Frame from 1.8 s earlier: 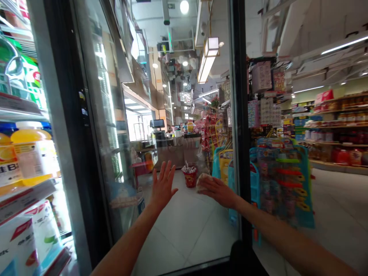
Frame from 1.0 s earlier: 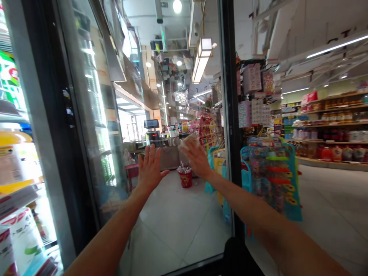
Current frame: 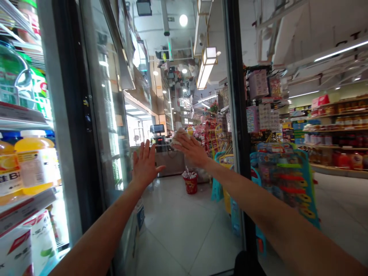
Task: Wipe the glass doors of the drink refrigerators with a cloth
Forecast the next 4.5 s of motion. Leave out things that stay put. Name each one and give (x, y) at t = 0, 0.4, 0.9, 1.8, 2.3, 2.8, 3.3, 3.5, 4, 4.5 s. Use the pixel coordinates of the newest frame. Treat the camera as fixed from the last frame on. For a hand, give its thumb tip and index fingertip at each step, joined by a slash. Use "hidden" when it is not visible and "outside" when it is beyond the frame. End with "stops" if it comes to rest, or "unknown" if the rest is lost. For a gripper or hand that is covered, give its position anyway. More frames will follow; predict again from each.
crumpled beige cloth: (180, 138) (167, 132) (144, 137) (117, 137) (153, 135) (170, 162) (183, 152) (201, 123) (208, 134) (207, 156)
left hand: (163, 163)/(154, 142) (156, 160)/(148, 141) (142, 156)/(130, 138) (110, 162)/(92, 140) (128, 157)/(113, 136) (151, 162)/(143, 140) (163, 169)/(159, 148) (167, 169)/(163, 147) (171, 172)/(169, 151) (172, 171)/(170, 151)
right hand: (189, 147)/(177, 139) (176, 144)/(164, 137) (155, 145)/(143, 141) (127, 150)/(115, 146) (160, 149)/(149, 145) (177, 163)/(166, 163) (192, 157)/(180, 154) (200, 142)/(191, 133) (210, 151)/(201, 142) (214, 165)/(205, 161)

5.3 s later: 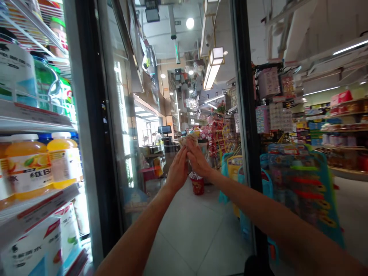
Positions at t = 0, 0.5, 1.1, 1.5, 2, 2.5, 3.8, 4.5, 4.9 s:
crumpled beige cloth: (187, 143) (142, 136) (128, 138) (174, 139) (177, 120) (178, 122) (195, 132) (133, 133) (139, 134)
left hand: (185, 162)/(187, 147) (150, 149)/(145, 138) (148, 149)/(143, 138) (178, 145)/(178, 138) (180, 126)/(178, 116) (183, 131)/(181, 119) (195, 132)/(189, 123) (147, 132)/(138, 122) (153, 137)/(151, 125)
right hand: (189, 153)/(186, 139) (206, 152)/(203, 139) (211, 155)/(207, 145) (209, 156)/(206, 146) (211, 129)/(209, 117) (217, 132)/(216, 120) (196, 127)/(194, 131) (221, 131)/(219, 121) (221, 135)/(220, 125)

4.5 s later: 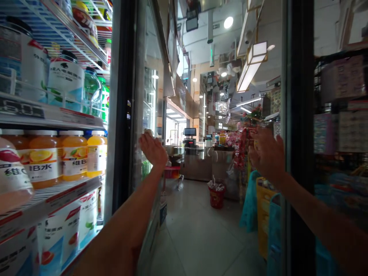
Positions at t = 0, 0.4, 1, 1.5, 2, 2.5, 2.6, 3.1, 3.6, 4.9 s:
crumpled beige cloth: (148, 138) (153, 140) (174, 140) (166, 149) (162, 153) (188, 147) (215, 160) (207, 153) (200, 154) (214, 140)
left hand: (162, 138)/(155, 127) (166, 144)/(166, 131) (185, 149)/(183, 135) (176, 156)/(173, 143) (170, 159)/(166, 146) (193, 159)/(195, 146) (208, 169)/(218, 160) (205, 165)/(213, 156) (199, 165)/(206, 155) (204, 146)/(212, 135)
right hand: (249, 147)/(248, 133) (249, 153)/(249, 138) (252, 159)/(254, 143) (248, 168)/(248, 151) (235, 172)/(236, 155) stops

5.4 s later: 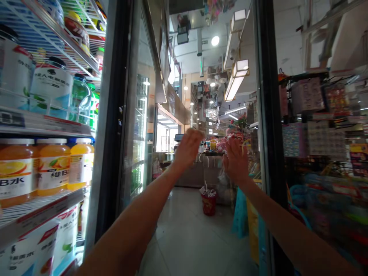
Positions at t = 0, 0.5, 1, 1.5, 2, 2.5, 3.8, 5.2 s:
crumpled beige cloth: (196, 135) (191, 137) (190, 156) (182, 177) (182, 171) (187, 164) (206, 130) (140, 130)
left hand: (195, 144)/(201, 135) (191, 147)/(195, 136) (185, 164)/(191, 154) (177, 186)/(184, 177) (179, 182)/(187, 173) (183, 175)/(192, 167) (180, 161)/(176, 146) (132, 159)/(130, 147)
right hand: (225, 156)/(226, 141) (226, 157)/(228, 141) (225, 157)/(228, 142) (225, 158)/(228, 143) (225, 160)/(227, 145) (226, 161)/(228, 145) (207, 146)/(201, 134) (147, 143)/(136, 137)

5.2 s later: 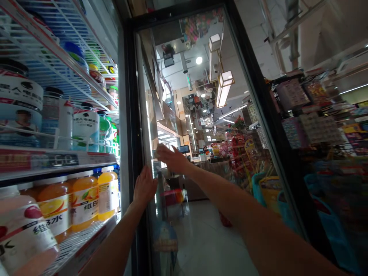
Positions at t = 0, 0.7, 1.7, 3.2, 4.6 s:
crumpled beige cloth: (160, 150) (160, 154) (196, 156) (236, 188) (221, 175)
left hand: (156, 179)/(151, 167) (144, 177)/(140, 166) (180, 189)/(170, 175) (198, 200)/(186, 184) (199, 215)/(188, 195)
right hand: (168, 160)/(158, 157) (166, 167)/(155, 163) (204, 174)/(193, 166) (250, 198)/(236, 194) (227, 198)/(216, 187)

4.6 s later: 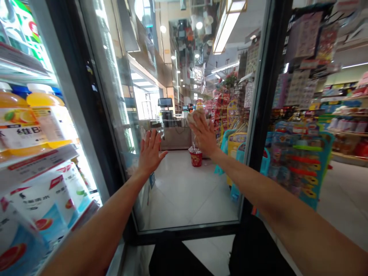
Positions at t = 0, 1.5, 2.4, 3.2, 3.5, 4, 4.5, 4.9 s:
crumpled beige cloth: (196, 117) (191, 138) (229, 131) (144, 134) (139, 173) (170, 146) (217, 126) (235, 128)
left hand: (168, 150)/(159, 134) (156, 154)/(156, 141) (170, 160)/(172, 148) (132, 168)/(126, 155) (125, 169)/(122, 156) (148, 163)/(147, 149) (183, 159)/(184, 146) (184, 160)/(183, 145)
right hand: (196, 139)/(189, 128) (199, 151)/(189, 148) (229, 149)/(221, 139) (153, 148)/(144, 145) (148, 178)/(138, 176) (178, 158)/(167, 156) (218, 145)/(211, 135) (231, 146)/(227, 135)

